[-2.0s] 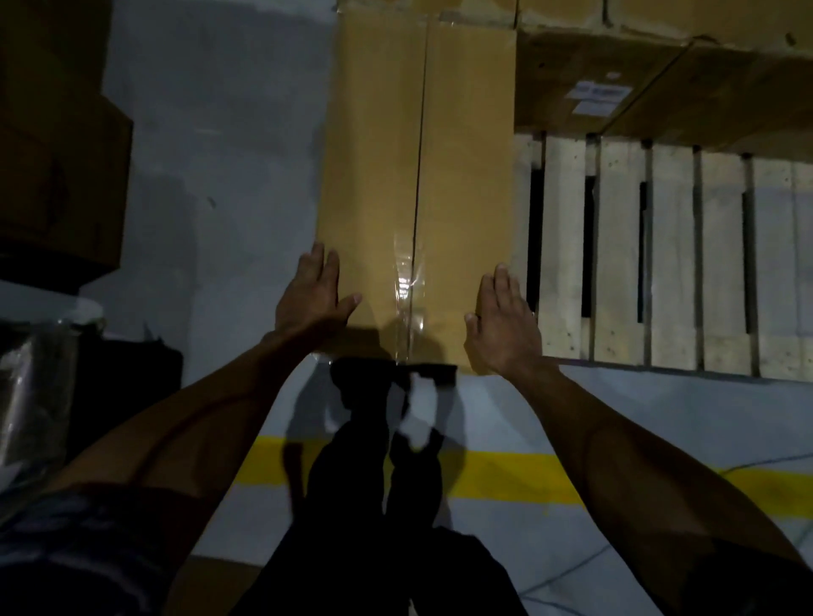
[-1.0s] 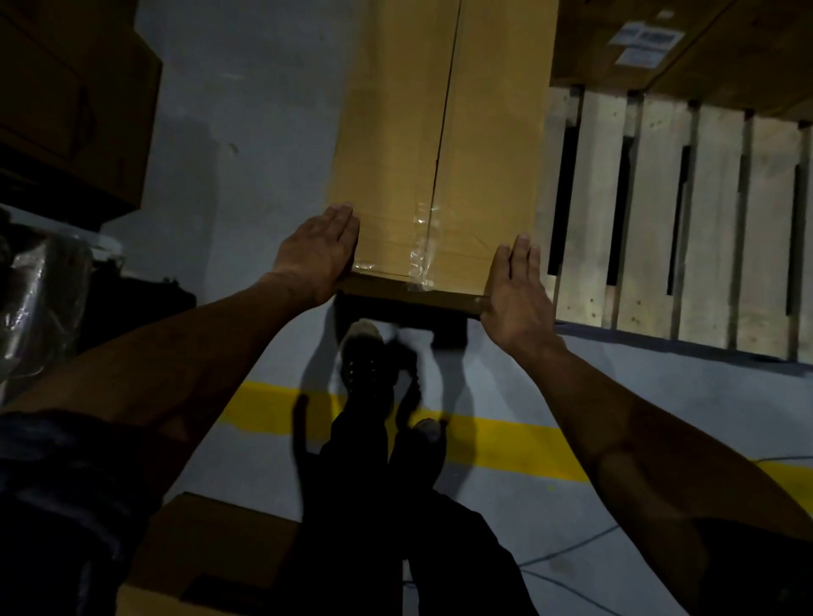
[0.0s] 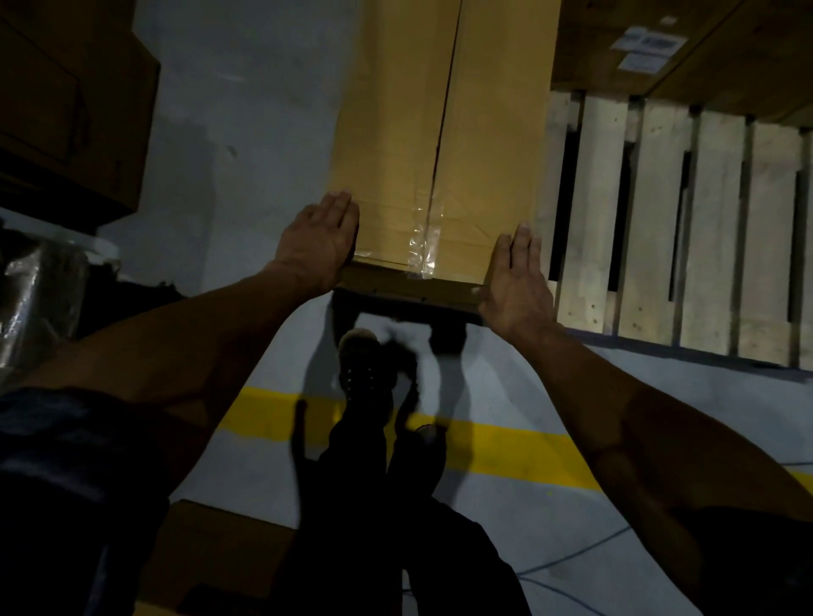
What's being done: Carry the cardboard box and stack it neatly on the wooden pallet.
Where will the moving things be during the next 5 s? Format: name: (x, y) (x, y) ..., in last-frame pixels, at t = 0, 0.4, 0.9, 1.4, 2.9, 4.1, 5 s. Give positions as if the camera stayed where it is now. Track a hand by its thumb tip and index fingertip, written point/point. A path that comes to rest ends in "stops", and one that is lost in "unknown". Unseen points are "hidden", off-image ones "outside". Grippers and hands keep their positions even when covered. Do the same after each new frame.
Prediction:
long taped cardboard box: (445, 107) (439, 105) (434, 107) (433, 110) (424, 144) stops
left hand: (332, 258)/(348, 196) (326, 259)/(343, 199) (315, 256)/(334, 196) (328, 269)/(332, 201) outside/(703, 88) outside outside
right hand: (478, 285)/(511, 230) (472, 286)/(507, 231) (465, 286)/(499, 232) (464, 293)/(497, 234) outside outside outside

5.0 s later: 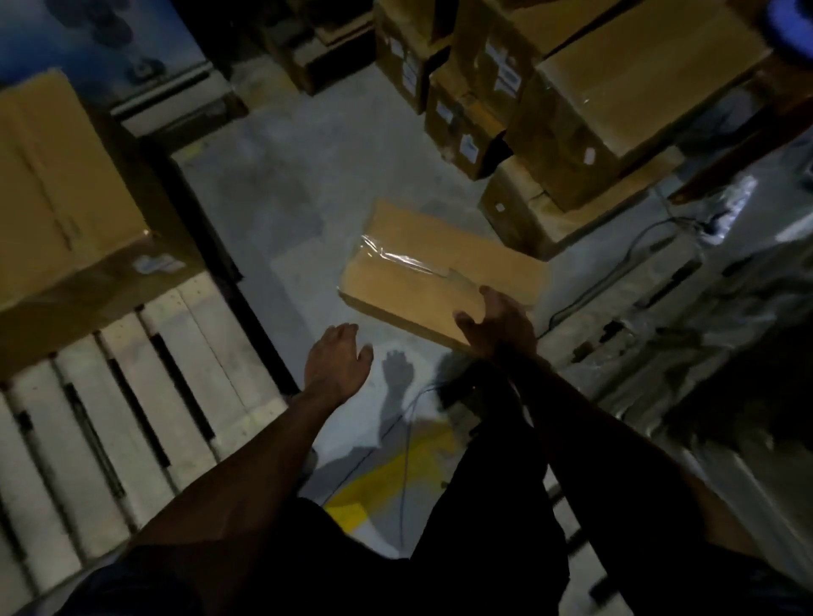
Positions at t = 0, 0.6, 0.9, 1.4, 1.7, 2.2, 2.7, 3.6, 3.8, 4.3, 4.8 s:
cardboard box with torn tape seam: (438, 273) (429, 282) (425, 288) (407, 279) (386, 296) (381, 301) (332, 342) outside outside outside outside
left hand: (365, 344)/(351, 325) (425, 303)/(414, 325) (429, 295)/(417, 321) (395, 295)/(377, 319) (381, 320)/(352, 320) (368, 333)/(340, 333) (281, 402)/(235, 395) outside outside outside outside
right hand: (456, 313)/(484, 293) (464, 263)/(472, 230) (458, 263)/(465, 227) (438, 257)/(449, 224) (427, 292)/(438, 259) (418, 295)/(429, 262) (378, 349)/(411, 276) outside outside outside outside

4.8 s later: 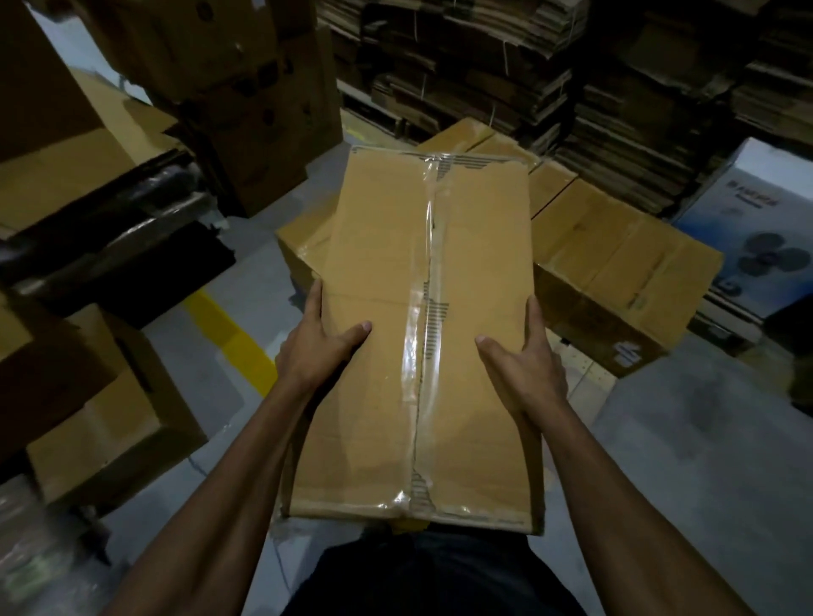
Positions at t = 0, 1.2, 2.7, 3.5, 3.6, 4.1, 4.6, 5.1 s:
cardboard box with torn tape seam: (423, 330) (426, 240) (413, 282) (418, 282) (418, 282) (419, 275) stops
left hand: (372, 320)/(322, 275) (394, 184)/(373, 173) (390, 252)/(381, 238) (392, 259)/(384, 239) (391, 258)/(384, 240) (374, 266)/(376, 252) (326, 301)/(349, 272) (327, 289)/(346, 274)
right hand: (484, 332)/(538, 295) (453, 207)/(493, 216) (425, 281)/(454, 290) (428, 285)/(456, 293) (428, 285)/(457, 292) (410, 297)/(433, 296) (360, 323)/(398, 315) (370, 323)/(400, 314)

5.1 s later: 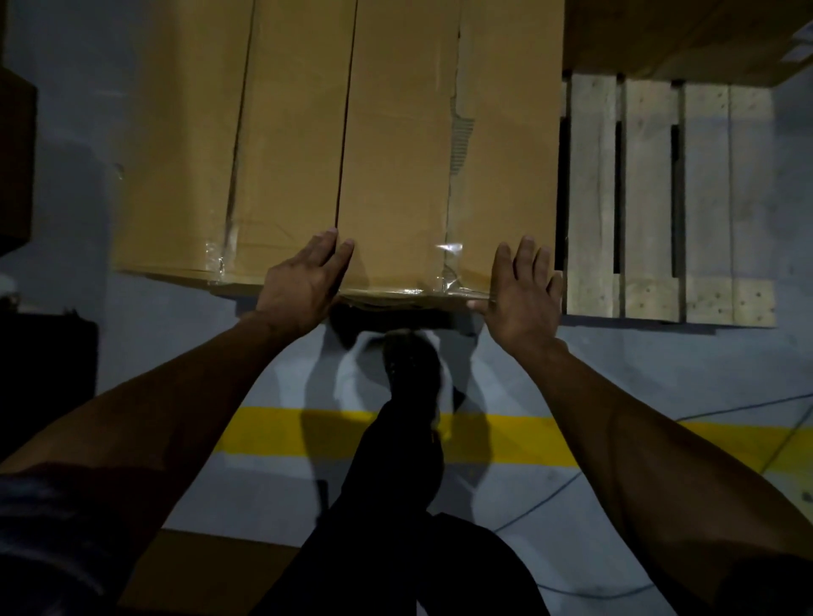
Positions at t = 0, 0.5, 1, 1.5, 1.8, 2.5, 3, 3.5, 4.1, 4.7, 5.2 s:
cardboard box with torn tape seam: (453, 133) (455, 136) (451, 137) (454, 130) (465, 121) stops
left hand: (336, 296)/(342, 240) (336, 289)/(341, 242) (323, 291)/(334, 246) (326, 288)/(338, 240) (326, 329)/(327, 273) outside outside outside outside outside outside
right hand: (471, 298)/(508, 242) (474, 286)/(510, 233) (470, 288)/(508, 231) (471, 290)/(506, 234) (461, 330)/(483, 298) outside/(115, 330) outside outside outside outside outside

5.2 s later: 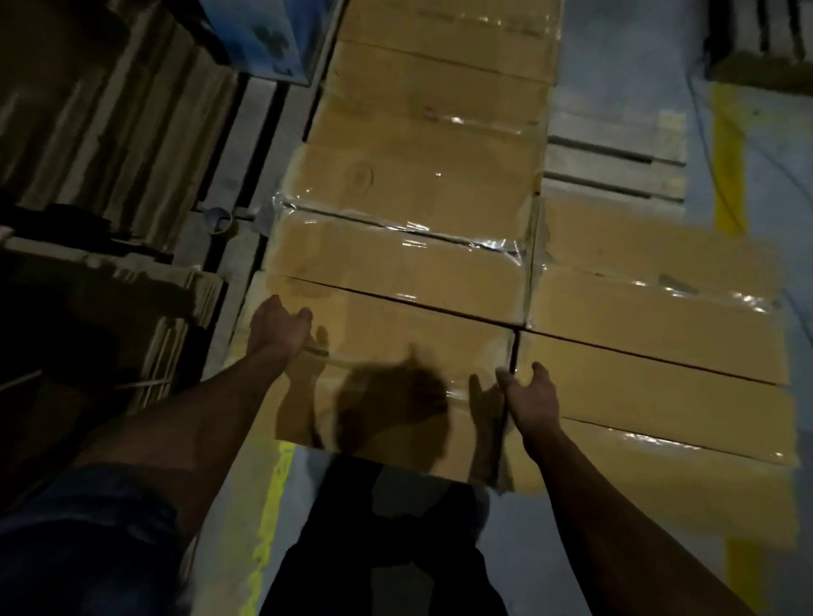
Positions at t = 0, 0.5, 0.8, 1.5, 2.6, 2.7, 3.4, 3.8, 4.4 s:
left hand: (306, 306)/(274, 298) (289, 269)/(257, 275) (289, 264)/(259, 278) (283, 266)/(257, 272) (291, 262)/(260, 265) (289, 263)/(259, 264) (288, 262)/(261, 260) (293, 266)/(265, 264) (298, 262)/(265, 266)
right hand: (499, 367)/(536, 363) (477, 345)/(518, 348) (478, 343)/(523, 344) (482, 349)/(530, 345) (493, 316)/(532, 316) (492, 314)/(529, 317) (497, 321)/(530, 324) (500, 324)/(530, 327) (500, 322)/(531, 315)

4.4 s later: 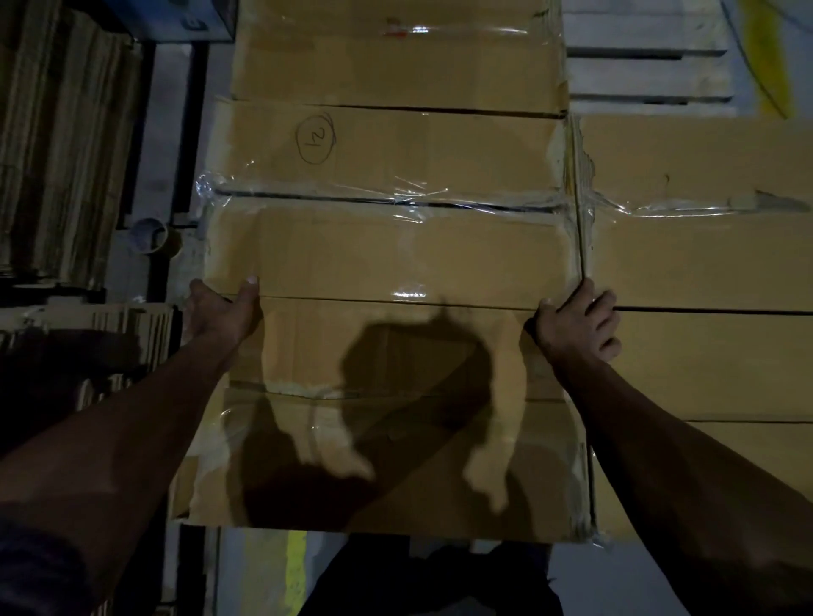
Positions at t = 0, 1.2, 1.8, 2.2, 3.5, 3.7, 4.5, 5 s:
cardboard box with red tape mark: (401, 42) (398, 28) (394, 34) (399, 34) (416, 29) stops
left hand: (252, 272)/(211, 285) (264, 102)/(226, 103) (265, 100)/(225, 95) (272, 98)/(224, 83) outside outside outside outside

